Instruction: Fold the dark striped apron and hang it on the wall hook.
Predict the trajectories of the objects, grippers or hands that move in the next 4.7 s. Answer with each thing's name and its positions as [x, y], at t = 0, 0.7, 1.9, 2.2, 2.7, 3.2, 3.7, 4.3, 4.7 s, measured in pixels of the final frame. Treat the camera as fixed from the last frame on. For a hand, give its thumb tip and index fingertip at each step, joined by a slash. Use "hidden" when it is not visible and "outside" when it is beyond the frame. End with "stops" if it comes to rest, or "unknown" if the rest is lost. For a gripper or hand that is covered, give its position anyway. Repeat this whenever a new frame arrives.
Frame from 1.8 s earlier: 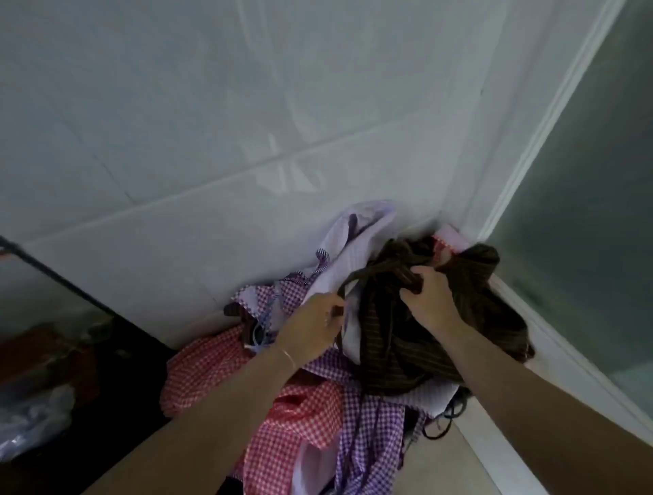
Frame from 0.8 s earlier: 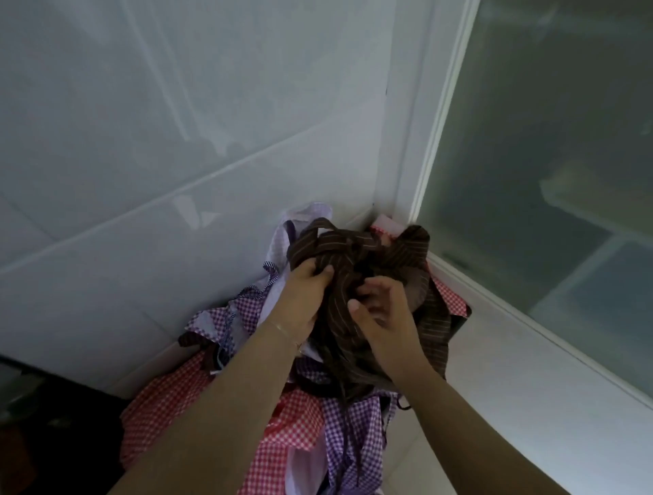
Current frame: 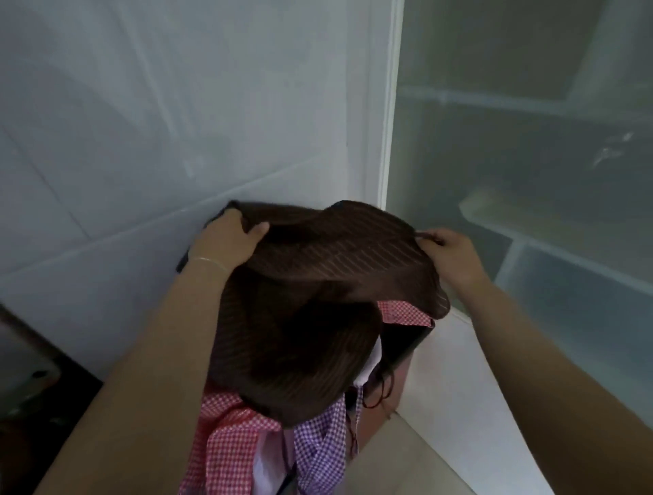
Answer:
dark brown striped apron: [311, 296] [421, 358] [415, 402] [466, 440] [526, 469] [500, 423] [502, 442] [529, 467] [529, 459]
left hand: [282, 219]/[238, 209] [398, 213]/[395, 224] [270, 264]/[278, 273] [476, 318]/[492, 313] [497, 367]/[482, 373] [383, 325]/[376, 319] [498, 338]/[506, 333] [513, 324]/[513, 303] [525, 322]/[508, 309]
right hand: [414, 239]/[407, 235] [473, 210]/[457, 215] [511, 363]/[516, 376] [478, 324]/[474, 331] [564, 404]/[569, 404] [539, 360]/[540, 362] [505, 332]/[487, 322] [524, 328]/[502, 323] [533, 315]/[524, 315]

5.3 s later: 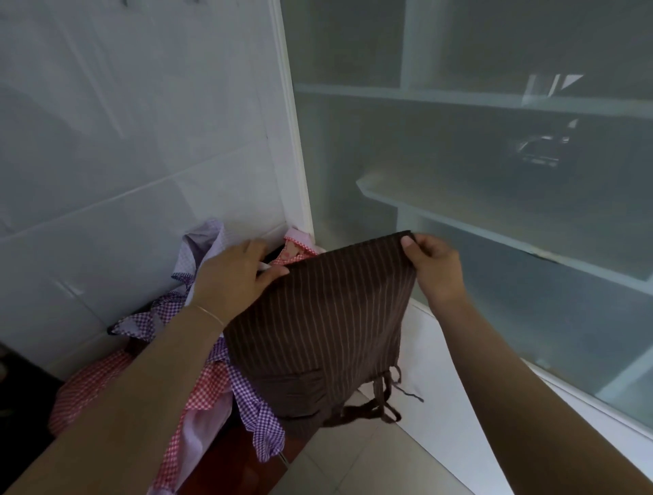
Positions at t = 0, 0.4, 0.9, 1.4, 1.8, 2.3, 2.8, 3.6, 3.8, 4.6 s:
dark brown striped apron: [321, 332] [343, 356] [321, 353] [306, 363] [238, 382] [188, 346] [178, 353] [201, 347] [192, 343] [188, 349]
left hand: [289, 266]/[268, 247] [349, 258]/[347, 260] [319, 222]/[319, 228] [234, 289]/[223, 304] [121, 310]/[137, 312] [43, 357]/[35, 374] [152, 330]/[143, 312] [180, 351]/[175, 331] [209, 374]/[202, 360] [166, 408]/[173, 413]
right hand: [403, 239]/[398, 242] [350, 257]/[343, 263] [364, 324]/[372, 335] [379, 332]/[383, 337] [341, 292]/[343, 290] [245, 242]/[250, 245] [219, 263]/[227, 262] [222, 403]/[218, 371] [237, 410]/[231, 368] [242, 382]/[234, 353]

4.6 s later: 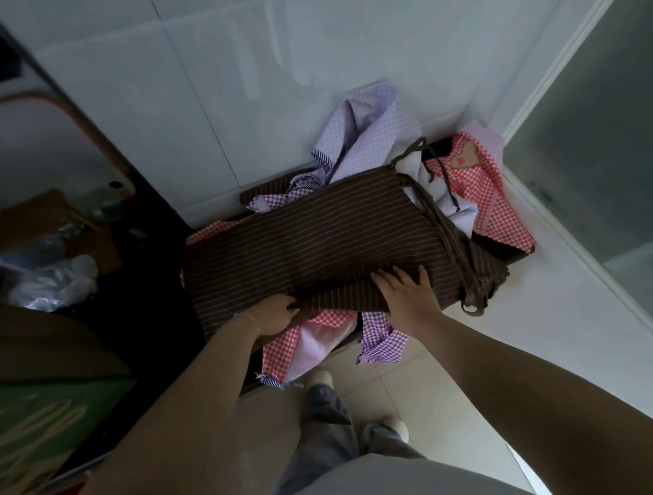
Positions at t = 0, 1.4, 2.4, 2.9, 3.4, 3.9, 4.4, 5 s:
dark brown striped apron: [326, 250] [313, 263] [331, 283] [338, 279] [355, 266] [358, 267] [363, 273] [413, 247]
left hand: [300, 308]/[302, 312] [248, 282]/[255, 274] [343, 246]/[343, 238] [344, 259]/[351, 249] [354, 234]/[346, 236] [365, 223]/[363, 226] [376, 238]/[371, 243] [415, 138]/[438, 150]
right hand: [378, 310]/[373, 273] [359, 215]/[365, 218] [365, 247]/[369, 224] [450, 271]/[458, 273] [470, 202]/[469, 226] [427, 223]/[410, 233] [403, 257]/[398, 266] [526, 161]/[518, 165]

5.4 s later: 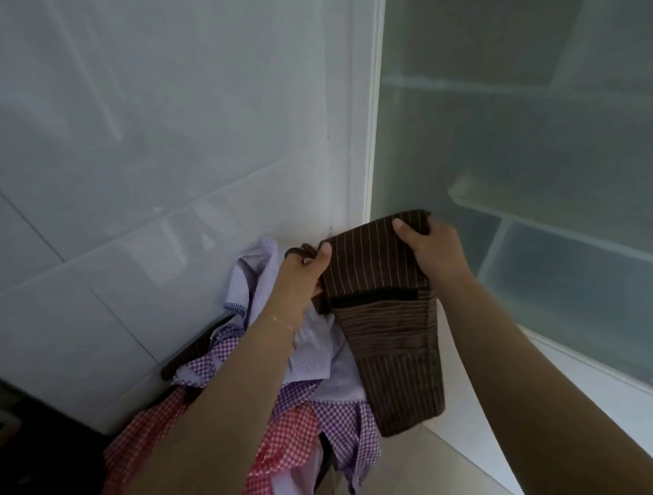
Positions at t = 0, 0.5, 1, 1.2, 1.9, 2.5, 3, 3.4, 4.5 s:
dark brown striped apron: [386, 311] [418, 303] [416, 276] [391, 268] [397, 203] [335, 327] [306, 356] [303, 379] [334, 380]
left hand: [326, 243]/[332, 253] [355, 200]/[352, 193] [378, 161]/[383, 138] [371, 147]/[378, 140] [260, 133]/[266, 134] [222, 334]/[229, 337] [222, 386]/[210, 383] [170, 400]/[152, 393] [331, 350]/[325, 335]
right hand: [396, 216]/[397, 223] [438, 207]/[433, 193] [445, 196]/[463, 178] [413, 196]/[397, 169] [403, 124]/[408, 124] [283, 373]/[280, 350] [251, 433]/[240, 407] [266, 399]/[264, 403] [371, 342]/[377, 341]

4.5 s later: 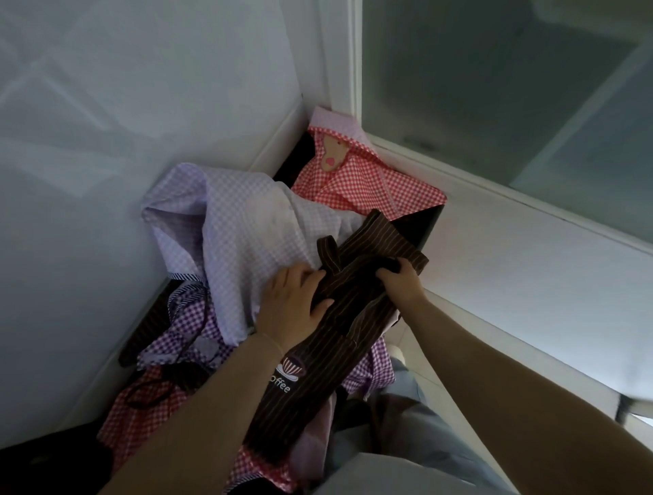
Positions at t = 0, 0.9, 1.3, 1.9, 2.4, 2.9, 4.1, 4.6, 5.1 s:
dark brown striped apron: [337, 327] [335, 331] [338, 343] [325, 339] [307, 329] [312, 326] [315, 330] [331, 308] [341, 270]
left hand: [328, 298]/[317, 273] [352, 267]/[339, 274] [350, 328]/[358, 293] [317, 298]/[318, 291] [294, 294]/[289, 291] [284, 287]/[274, 277] [262, 440]/[254, 396] [237, 447]/[231, 441] [268, 180]/[285, 189]
right hand: [379, 271]/[386, 263] [399, 268]/[395, 268] [399, 272]/[403, 261] [393, 281]/[431, 259] [377, 249]/[377, 261] [365, 286]/[379, 262] [337, 364]/[305, 340] [344, 307]/[332, 303] [361, 284]/[375, 266]

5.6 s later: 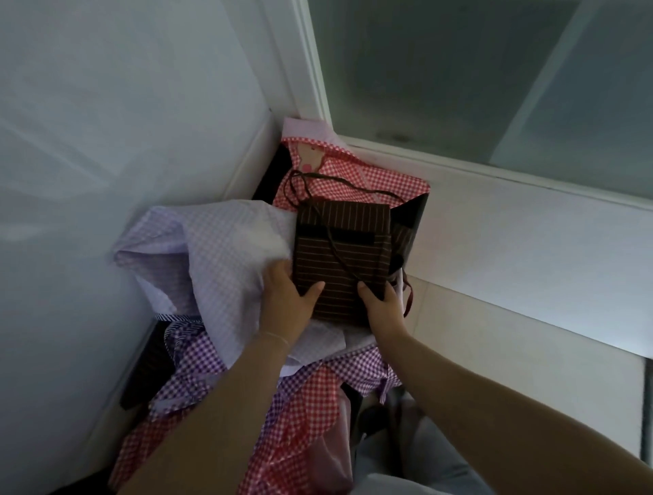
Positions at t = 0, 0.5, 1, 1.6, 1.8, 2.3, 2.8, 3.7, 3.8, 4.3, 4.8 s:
dark brown striped apron: [342, 262] [356, 267] [363, 263] [366, 260] [367, 255] [362, 217] [332, 254] [321, 281] [317, 278] [308, 281] [302, 278]
left hand: [323, 280]/[294, 263] [324, 286]/[321, 275] [320, 265]/[321, 271] [338, 243]/[329, 242] [333, 235]/[338, 224] [317, 238]/[325, 229] [255, 209]/[267, 214] [310, 301]/[319, 281] [340, 342]/[332, 311] [307, 327]/[299, 311] [282, 295]/[284, 304]
right hand: [360, 280]/[363, 271] [367, 299]/[369, 275] [389, 275]/[398, 260] [392, 245]/[399, 264] [393, 229]/[382, 248] [356, 220]/[350, 189] [319, 283]/[315, 228] [339, 352]/[320, 321] [345, 349]/[331, 318] [346, 298]/[347, 288] [331, 272]/[339, 255]

